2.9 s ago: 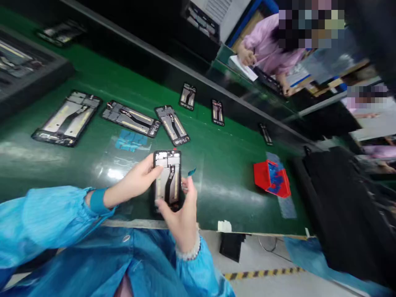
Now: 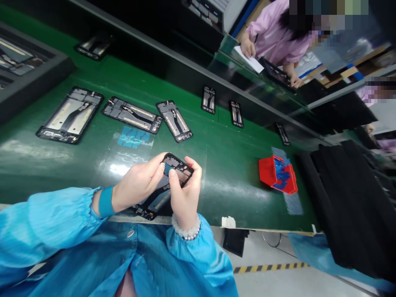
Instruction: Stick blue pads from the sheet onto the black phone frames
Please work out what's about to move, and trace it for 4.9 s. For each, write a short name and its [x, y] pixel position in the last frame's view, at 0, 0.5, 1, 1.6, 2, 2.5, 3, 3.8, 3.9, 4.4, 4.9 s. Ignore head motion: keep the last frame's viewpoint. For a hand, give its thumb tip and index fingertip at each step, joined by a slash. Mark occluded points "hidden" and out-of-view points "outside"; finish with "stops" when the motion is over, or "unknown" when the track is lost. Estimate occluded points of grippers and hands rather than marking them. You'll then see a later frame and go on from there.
black phone frame: [163, 188] [160, 192] [157, 194] [159, 181] [161, 177] [157, 188] [154, 187] [159, 187] [159, 188] [169, 151] [219, 105]
black phone frame: [209, 100] [209, 100] [209, 100] [209, 100] [209, 100] [209, 100] [209, 100] [209, 100] [209, 100] [209, 100] [236, 105]
small blue pad: [168, 169] [168, 168] [201, 173] [243, 180] hidden hidden hidden hidden hidden hidden hidden
left hand: [162, 166]/[167, 155] [166, 176]/[171, 152] [164, 176]/[169, 153] [163, 164]/[167, 151] [161, 152]/[163, 157] [163, 160]/[167, 160] [161, 156]/[165, 146] [160, 168]/[168, 147] [161, 166]/[167, 145] [151, 149]/[148, 125] [151, 157]/[159, 143]
right hand: [173, 170]/[185, 159] [176, 168]/[186, 158] [167, 170]/[163, 171] [254, 183]/[250, 183] [293, 158]/[287, 163] [169, 170]/[168, 169] [169, 175]/[163, 161] [177, 169]/[163, 163] [177, 170]/[164, 163] [182, 142]/[180, 134] [230, 106]/[236, 108]

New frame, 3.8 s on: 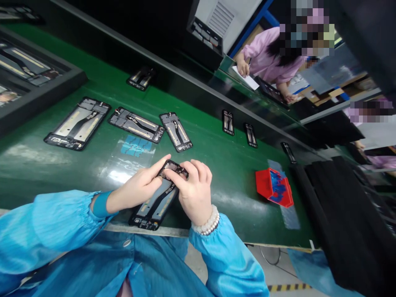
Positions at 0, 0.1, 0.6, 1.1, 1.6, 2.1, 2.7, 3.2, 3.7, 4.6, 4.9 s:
black phone frame: [158, 196] [158, 197] [171, 161] [218, 119] stops
black phone frame: [228, 122] [228, 122] [228, 122] [234, 120] [192, 180] hidden hidden [191, 184] [191, 184] [191, 184] [188, 183]
clear sheet of blue pads: [131, 162] [131, 162] [131, 162] [131, 162] [131, 162] [122, 175] [122, 174] [132, 168] stops
small blue pad: hidden hidden hidden hidden hidden hidden [152, 157] [163, 180] [167, 182] hidden hidden
left hand: [161, 177]/[169, 156] [162, 175]/[168, 154] [154, 159]/[152, 136] [153, 166]/[161, 153] [128, 158]/[134, 142] [137, 154]/[138, 147] [143, 159]/[150, 148] [166, 178]/[168, 173] [163, 172]/[169, 168] [158, 167]/[153, 173] [157, 170]/[162, 167]
right hand: [177, 178]/[164, 172] [178, 180]/[165, 173] [183, 153]/[181, 145] [228, 120]/[234, 122] [190, 190]/[209, 173] [148, 147]/[146, 148] [156, 156]/[157, 159] [168, 182]/[166, 185] [174, 187]/[169, 188] [176, 194]/[181, 180] [180, 189]/[208, 174]

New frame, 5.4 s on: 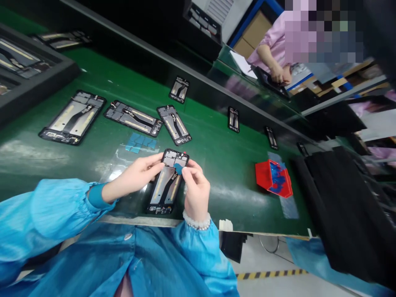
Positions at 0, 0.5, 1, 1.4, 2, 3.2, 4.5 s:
black phone frame: [168, 183] [163, 188] [163, 189] stops
small blue pad: [178, 168] [170, 167] [170, 167] [169, 169] [169, 171] [167, 169] hidden
left hand: [166, 163]/[171, 154] [167, 168]/[174, 158] [167, 169]/[175, 159] [166, 170]/[172, 161] [170, 167]/[171, 169] [168, 170]/[171, 165] [164, 178]/[171, 155]
right hand: [186, 170]/[183, 174] [176, 166]/[174, 172] [176, 168]/[175, 173] [176, 168]/[174, 173] [174, 170]/[172, 176] [170, 171]/[192, 160] [169, 171]/[166, 172]

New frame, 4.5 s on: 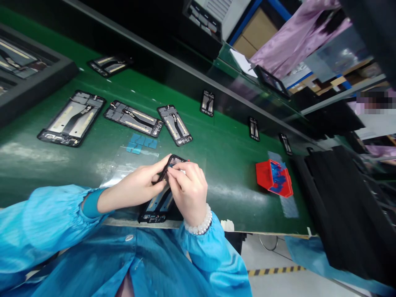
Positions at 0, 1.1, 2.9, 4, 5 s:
black phone frame: [162, 191] [168, 177] [227, 118] stops
black phone frame: [207, 103] [207, 103] [224, 106] [192, 172] [192, 172]
clear sheet of blue pads: [132, 162] [132, 162] [132, 162] [129, 174] [139, 158]
left hand: [166, 180]/[172, 156] [167, 170]/[170, 152] [157, 167]/[161, 162] [141, 153]/[142, 144] [169, 171]/[160, 184]
right hand: [170, 172]/[168, 173] [285, 168]/[286, 174] [217, 109]/[221, 110] [149, 155]/[150, 150] [172, 182]/[164, 176]

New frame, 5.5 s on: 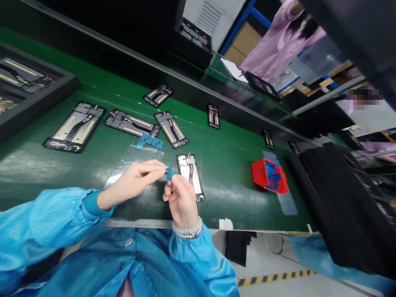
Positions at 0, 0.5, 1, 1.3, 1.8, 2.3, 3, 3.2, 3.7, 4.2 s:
black phone frame: [191, 177] [191, 177] [168, 186] [163, 190] [162, 191] [160, 193] [158, 195] [158, 196] [162, 193] [163, 193]
small blue pad: [170, 173] [178, 175] [185, 177] [171, 170] [169, 171] [168, 172] [167, 176] [166, 176] [167, 175] [170, 175]
left hand: [165, 172]/[166, 180] [164, 169]/[166, 173] [163, 169]/[163, 154] [162, 172]/[167, 159] [160, 174]/[166, 160] [160, 175]/[168, 162] [165, 174]/[166, 169] [164, 174]/[166, 169] [164, 173]/[166, 168] [163, 173]/[170, 163]
right hand: [173, 175]/[170, 180] [178, 185]/[187, 179] [181, 186]/[185, 181] [177, 169]/[176, 176] [175, 170]/[175, 178] [174, 171]/[173, 177] [172, 175]/[170, 180] [171, 175]/[170, 181] [168, 173]/[185, 160] [166, 177]/[182, 165]

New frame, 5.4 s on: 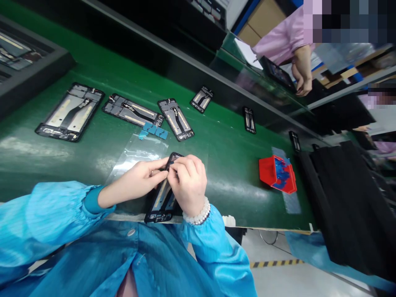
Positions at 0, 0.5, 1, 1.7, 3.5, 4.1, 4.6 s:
black phone frame: [165, 190] [164, 179] [161, 179] [161, 176] [195, 87] stops
black phone frame: [202, 100] [202, 100] [202, 100] [202, 100] [228, 109] [190, 172] [196, 159]
clear sheet of blue pads: [139, 153] [139, 153] [139, 153] [139, 153] [139, 153] [141, 167] [140, 165]
left hand: [168, 172]/[176, 162] [167, 161]/[170, 159] [165, 158]/[166, 158] [164, 159]/[164, 143] [155, 161]/[163, 157] [146, 150]/[144, 132] [151, 147]/[155, 125]
right hand: [174, 168]/[169, 171] [299, 176]/[293, 175] [237, 167]/[235, 159] [168, 192]/[169, 175] [233, 100]/[235, 107] [179, 164]/[188, 147] [163, 143]/[167, 131]

